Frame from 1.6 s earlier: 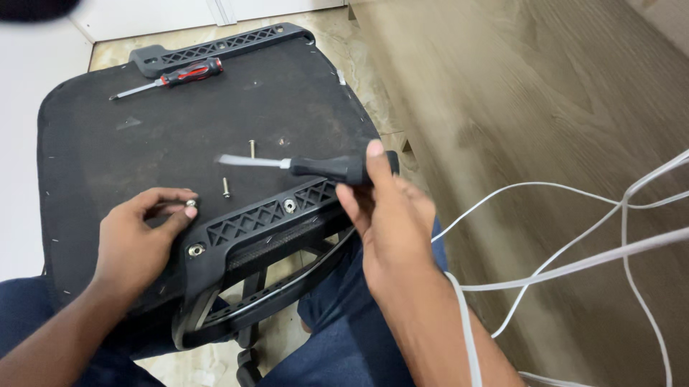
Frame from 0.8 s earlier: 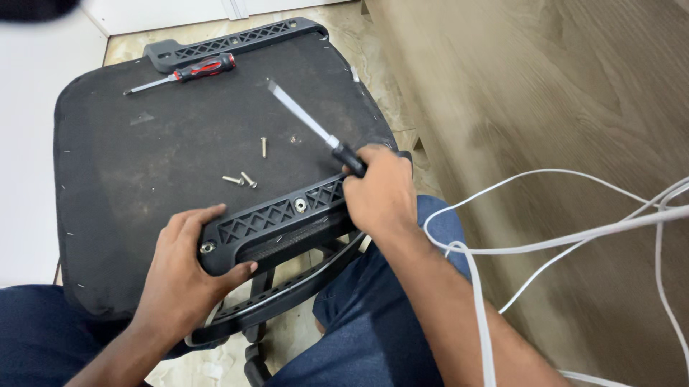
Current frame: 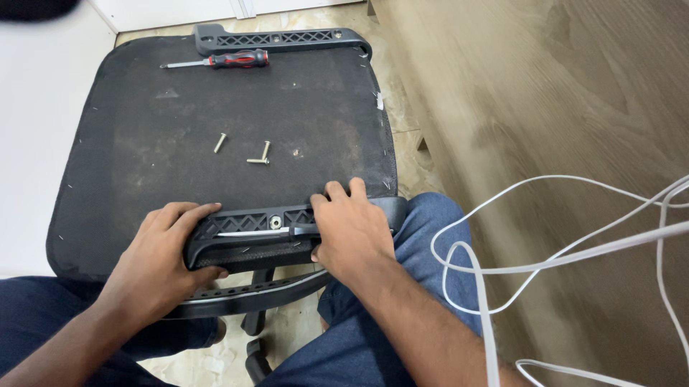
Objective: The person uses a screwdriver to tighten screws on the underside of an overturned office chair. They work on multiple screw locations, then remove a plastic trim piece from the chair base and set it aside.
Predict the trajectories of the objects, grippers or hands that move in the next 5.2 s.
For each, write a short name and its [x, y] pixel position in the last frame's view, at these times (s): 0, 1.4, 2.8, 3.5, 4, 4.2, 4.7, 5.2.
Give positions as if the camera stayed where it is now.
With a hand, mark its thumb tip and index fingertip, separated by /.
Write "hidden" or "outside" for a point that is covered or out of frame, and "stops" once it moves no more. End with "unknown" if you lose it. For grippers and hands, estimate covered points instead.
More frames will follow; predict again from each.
black-handled screwdriver: [296, 230] [288, 289] [316, 214] [245, 232] [366, 166] [373, 156] [360, 195] [370, 185]
black office chair seat: [226, 156] [216, 145] [210, 145] [228, 165] [228, 161] [227, 160] [218, 168] [219, 163]
black plastic loop armrest: [285, 253] [298, 296] [291, 308] stops
left hand: [225, 274]/[212, 208] [240, 290]/[206, 189] [189, 255]/[192, 214] [179, 232]/[135, 172] [173, 230]/[123, 181] [174, 230]/[125, 180] [173, 225]/[111, 173] [193, 207]/[135, 175]
right hand: [318, 258]/[318, 211] [333, 285]/[317, 265] [335, 233]/[333, 198] [274, 242]/[263, 221] [377, 192]/[372, 157] [382, 181]/[385, 150] [360, 220]/[375, 182] [376, 213]/[381, 192]

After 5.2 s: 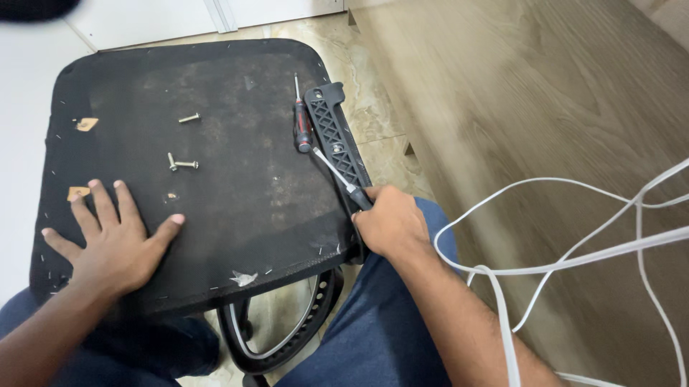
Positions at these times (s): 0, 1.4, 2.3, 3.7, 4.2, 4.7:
black-handled screwdriver: [351, 189] [345, 160] [360, 217] [334, 254] [333, 262] [336, 265]
black office chair seat: [199, 175] [195, 174] [195, 177] [199, 152] [200, 141] [200, 130]
left hand: [175, 222]/[113, 192] [125, 227]/[44, 205] [239, 243]/[197, 190] [167, 187]/[93, 124] unknown
right hand: [358, 216]/[362, 196] [336, 207]/[356, 185] [358, 243]/[373, 229] [323, 256]/[320, 259] [324, 264]/[322, 263] [327, 264]/[322, 266]

